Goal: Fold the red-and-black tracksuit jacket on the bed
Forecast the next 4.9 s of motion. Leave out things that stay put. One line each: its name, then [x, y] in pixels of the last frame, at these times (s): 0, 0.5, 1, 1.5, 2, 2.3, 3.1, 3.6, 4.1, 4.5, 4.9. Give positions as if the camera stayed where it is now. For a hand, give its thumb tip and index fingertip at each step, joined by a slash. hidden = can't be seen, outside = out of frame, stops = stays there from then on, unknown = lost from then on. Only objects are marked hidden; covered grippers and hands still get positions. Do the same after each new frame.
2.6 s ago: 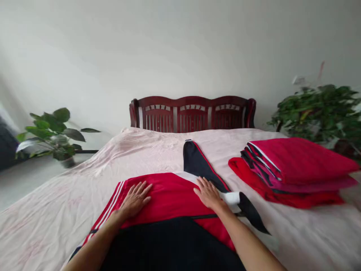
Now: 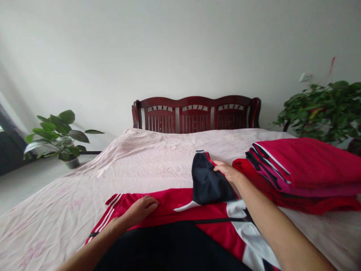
red-and-black tracksuit jacket: [178, 227] [179, 230] [182, 233] [181, 237] [177, 240] [177, 242] [176, 245] [177, 237] [172, 241] [173, 242] [175, 240]
left hand: [158, 205]/[161, 207] [194, 195]/[195, 182] [180, 189]/[186, 188] [136, 202]/[135, 208] [109, 216]/[122, 208] [117, 203]/[120, 198] [112, 206]/[110, 212] [114, 192]/[112, 194] [116, 197]/[115, 196] [125, 194]/[128, 188] [198, 260]/[207, 239]

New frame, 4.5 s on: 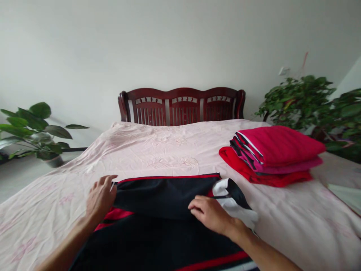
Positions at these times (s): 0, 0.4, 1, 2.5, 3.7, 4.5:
left hand: [118, 185]/[120, 179] [188, 230]/[196, 214] [138, 186]/[144, 181] [161, 216]/[165, 201] [161, 205]/[160, 205] [126, 221]/[131, 204]
right hand: [194, 205]/[190, 207] [209, 176]/[207, 174] [191, 184]/[187, 175] [207, 210]/[202, 201] [200, 211]/[197, 210] [184, 214]/[186, 196]

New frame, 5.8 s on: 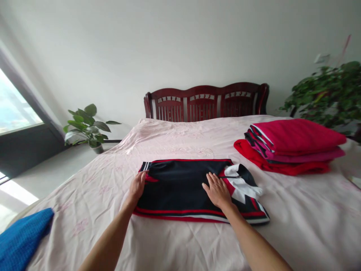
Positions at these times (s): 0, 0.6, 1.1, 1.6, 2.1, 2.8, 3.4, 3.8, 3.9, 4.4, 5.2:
left hand: [143, 173]/[148, 172] [137, 185]/[134, 189] [134, 189]/[133, 193] [130, 190]/[132, 193] [132, 189]/[133, 194] [131, 193]/[132, 194] [135, 189]/[134, 192] [134, 188]/[133, 190] [133, 186]/[131, 187] [137, 184]/[136, 186] unknown
right hand: [204, 183]/[207, 174] [204, 183]/[207, 175] [208, 188]/[208, 179] [208, 188]/[208, 179] [208, 187]/[207, 179] [209, 189]/[207, 180] [210, 188]/[208, 179] [209, 187]/[207, 179] [210, 186]/[208, 180] [213, 184]/[212, 184] [245, 179]/[243, 178]

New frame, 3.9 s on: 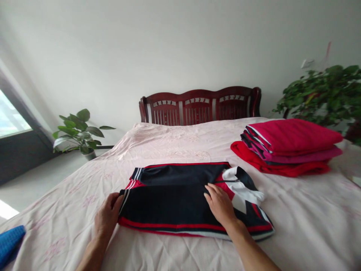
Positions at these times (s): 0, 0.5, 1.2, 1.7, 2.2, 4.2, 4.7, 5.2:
red-and-black tracksuit jacket: [189, 198] [187, 197] [186, 199] [183, 200] [184, 200] [212, 201] stops
right hand: [207, 193]/[205, 186] [210, 190]/[209, 190] [245, 183]/[242, 182] [244, 189]/[246, 192] [223, 179]/[226, 171] [207, 170]/[201, 172] [198, 176]/[197, 165] [196, 173]/[195, 167]

